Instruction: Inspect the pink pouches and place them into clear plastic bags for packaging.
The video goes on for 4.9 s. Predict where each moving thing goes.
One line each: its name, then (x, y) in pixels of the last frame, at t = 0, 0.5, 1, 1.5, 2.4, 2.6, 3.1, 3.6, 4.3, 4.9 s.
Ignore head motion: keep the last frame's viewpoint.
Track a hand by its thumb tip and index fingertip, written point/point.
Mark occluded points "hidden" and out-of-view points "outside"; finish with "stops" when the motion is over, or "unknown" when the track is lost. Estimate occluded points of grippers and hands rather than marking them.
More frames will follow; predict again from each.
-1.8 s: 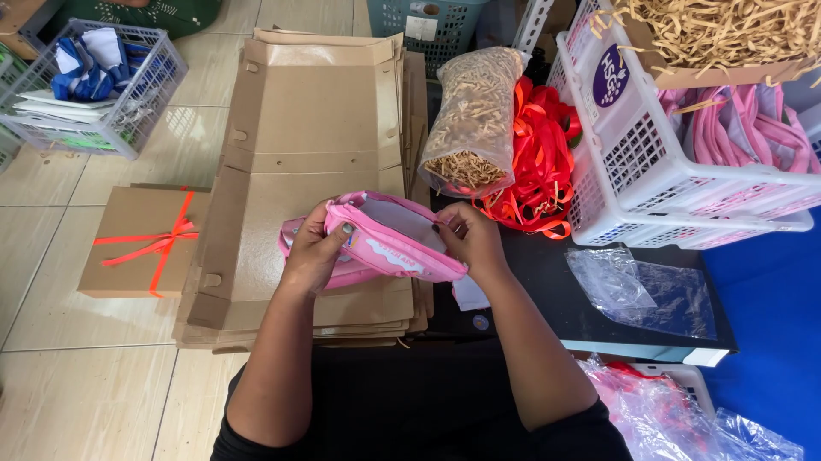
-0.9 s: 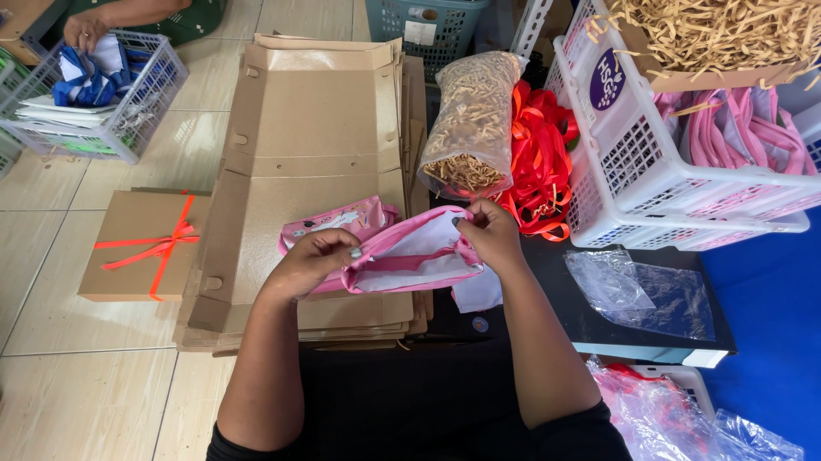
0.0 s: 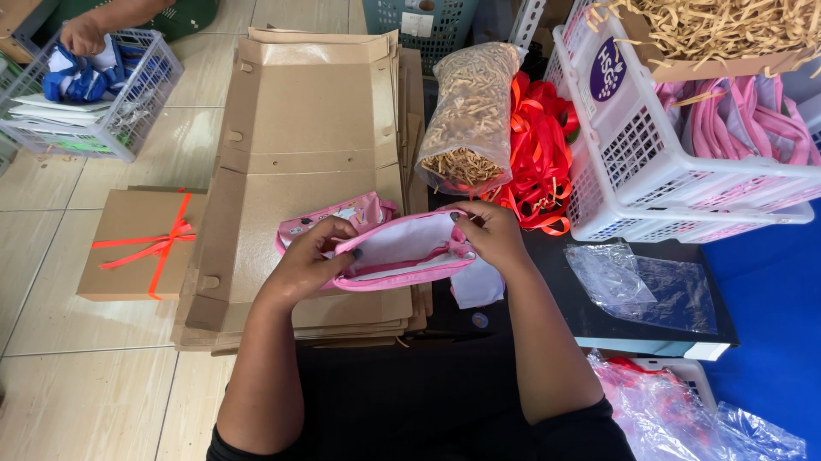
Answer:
pink printed zipper pouch: (404, 251) (408, 253) (405, 249) (400, 241) (397, 219) (395, 222) (398, 229) (408, 247) (394, 242) (385, 243)
left hand: (350, 259)/(353, 237) (347, 257)/(368, 235) (341, 242)/(366, 218) (341, 225)/(351, 192) (343, 211)/(320, 182) (340, 216)/(327, 184) (346, 220)/(344, 198) (359, 225)/(362, 231) (325, 209)/(334, 199) (307, 201)/(317, 197)
right hand: (460, 225)/(450, 212) (466, 223)/(456, 209) (460, 221)/(452, 208) (455, 212)/(452, 205) (454, 211)/(464, 180) (454, 207)/(454, 189) (467, 197)/(457, 199) (466, 201)/(448, 207) (458, 206)/(447, 207) (456, 211)/(446, 215)

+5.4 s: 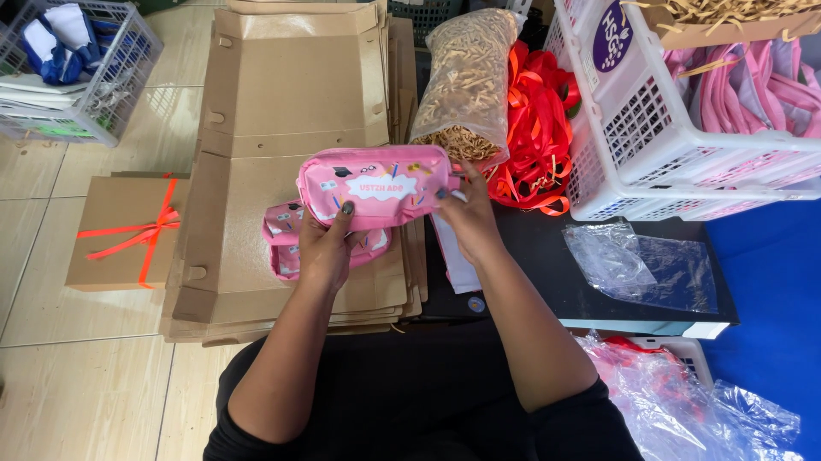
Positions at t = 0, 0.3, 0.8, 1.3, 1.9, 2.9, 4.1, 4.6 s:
pink printed zipper pouch: (376, 187) (371, 186) (364, 193) (379, 197) (399, 205) (383, 196) (391, 220) (361, 215)
left hand: (348, 203)/(335, 191) (340, 202)/(332, 189) (325, 199)/(327, 189) (357, 208)/(353, 197) (348, 208)/(335, 186) (388, 230)/(379, 201) (396, 242)/(383, 233) (311, 215)/(318, 231)
right hand: (434, 189)/(463, 163) (421, 202)/(432, 186) (401, 225)/(415, 188) (420, 193)/(427, 186) (454, 177)/(453, 181) (385, 237)/(376, 232) (429, 195)/(427, 211) (440, 187)/(441, 197)

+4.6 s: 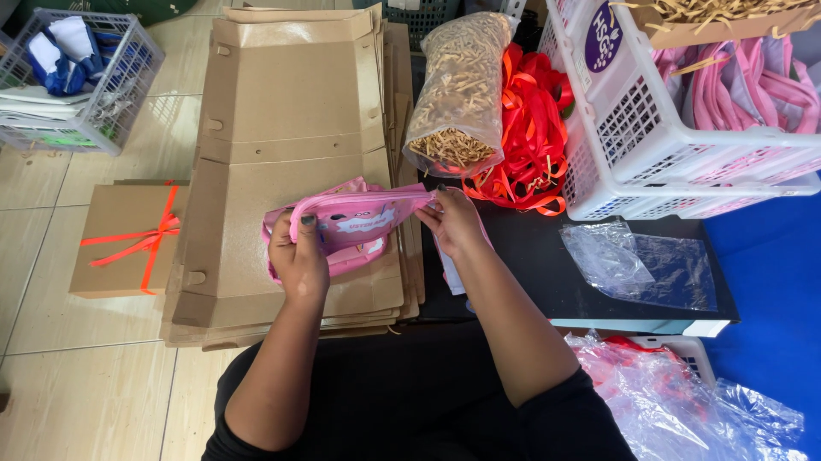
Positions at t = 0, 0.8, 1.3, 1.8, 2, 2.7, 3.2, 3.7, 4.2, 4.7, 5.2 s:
pink printed zipper pouch: (359, 215) (368, 222) (345, 205) (328, 212) (325, 210) (307, 185) stops
pink zipper pouch with white lining: (457, 256) (457, 256) (457, 256) (457, 244) (455, 243) (395, 239) (394, 245) (383, 250) (349, 208) (362, 223) (379, 187)
left hand: (308, 215)/(316, 231) (304, 200)/(317, 210) (324, 205)/(288, 184) (303, 209)/(284, 187) (332, 207)/(326, 195) (379, 215)/(395, 213) (366, 210)/(389, 217) (359, 200)/(373, 207) (292, 195)/(317, 191) (289, 198)/(331, 186) (348, 203)/(353, 206)
right hand: (437, 187)/(439, 197) (416, 187)/(415, 198) (404, 208)/(417, 177) (461, 234)/(481, 204) (455, 231)/(470, 201) (401, 262)/(384, 225) (422, 216)/(414, 196) (421, 208)/(406, 214) (412, 227)/(404, 231) (422, 214)/(412, 220) (428, 204)/(437, 177)

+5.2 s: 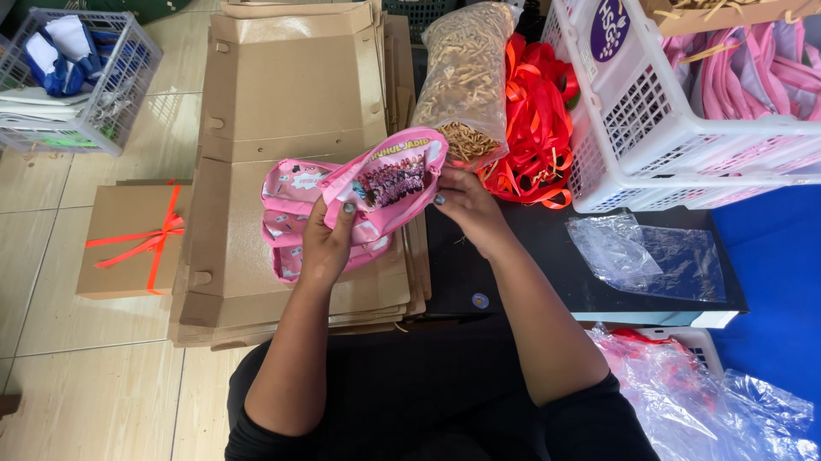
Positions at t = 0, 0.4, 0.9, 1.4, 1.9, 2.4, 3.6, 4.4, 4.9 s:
pink zipper pouch with white lining: (387, 183) (406, 194) (381, 203) (413, 195) (393, 209) (364, 219) (383, 217) (415, 241) (427, 255)
left hand: (351, 199)/(356, 202) (362, 205)/(375, 202) (303, 192)/(321, 195) (346, 209)/(351, 190) (359, 205)/(316, 180) (338, 210)/(284, 165) (366, 236)/(350, 202) (392, 256)/(391, 216) (407, 254)/(408, 222)
right hand: (432, 198)/(440, 171) (441, 180)/(434, 176) (455, 178)/(432, 179) (492, 165)/(465, 159) (467, 202)/(463, 191) (438, 246)/(418, 221) (439, 236)/(437, 230) (426, 217)/(417, 218) (401, 239)/(409, 241)

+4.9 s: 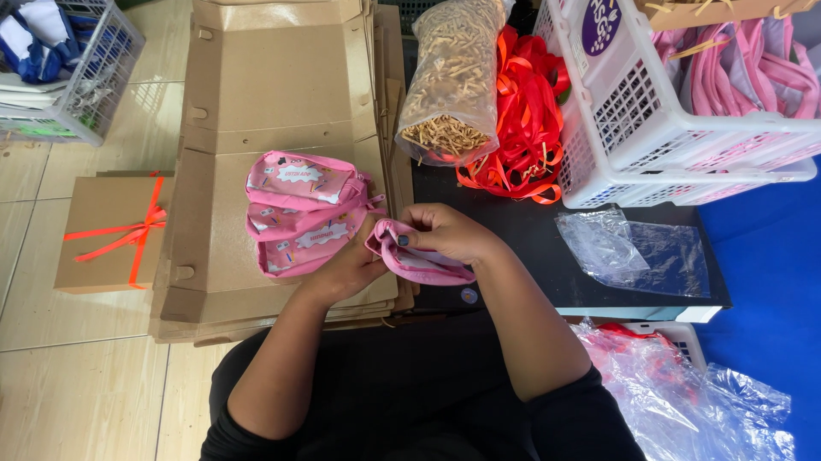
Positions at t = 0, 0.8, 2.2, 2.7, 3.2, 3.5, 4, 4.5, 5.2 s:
pink zipper pouch with white lining: (418, 254) (424, 261) (408, 263) (394, 264) (389, 235) (388, 236) (397, 244) (392, 239) (371, 183)
left hand: (398, 253)/(399, 219) (404, 250)/(406, 217) (392, 240)/(403, 225) (379, 242)/(388, 235) (379, 239)/(381, 216) (388, 239)/(381, 194) (379, 228)/(385, 201) (373, 211)/(384, 196) (378, 213)/(364, 193)
right hand: (392, 237)/(401, 239) (414, 215)/(411, 212) (422, 207)/(413, 194) (425, 203)/(431, 193) (435, 183)/(421, 177) (415, 186)/(414, 177) (426, 188)/(423, 180) (420, 183)/(422, 173) (394, 216)/(394, 210)

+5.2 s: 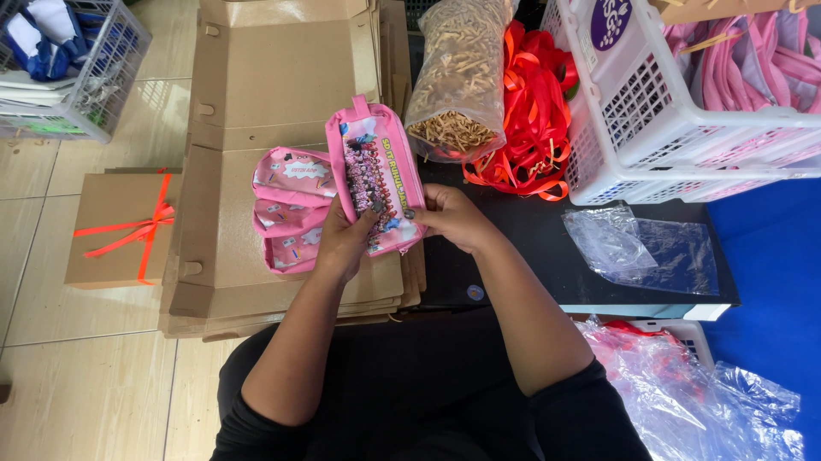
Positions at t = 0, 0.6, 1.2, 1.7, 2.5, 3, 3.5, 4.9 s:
pink zipper pouch with white lining: (376, 178) (338, 165) (328, 157) (412, 218) (405, 203) (401, 195) (366, 191) (360, 220)
clear plastic bag: (640, 250) (640, 250) (640, 250) (640, 250) (640, 250) (640, 250) (640, 250) (619, 253)
left hand: (383, 208)/(369, 188) (369, 196)/(336, 185) (367, 200)/(324, 179) (390, 270)/(397, 219) (356, 210)/(381, 210) (336, 195)/(346, 199) (296, 177)/(307, 190) (447, 247)/(440, 210)
right hand: (399, 211)/(399, 205) (379, 226)/(394, 206) (396, 215)/(389, 209) (477, 155)/(477, 145) (497, 188)/(451, 151) (462, 154)/(459, 157) (419, 175)/(431, 164) (571, 214)/(557, 205)

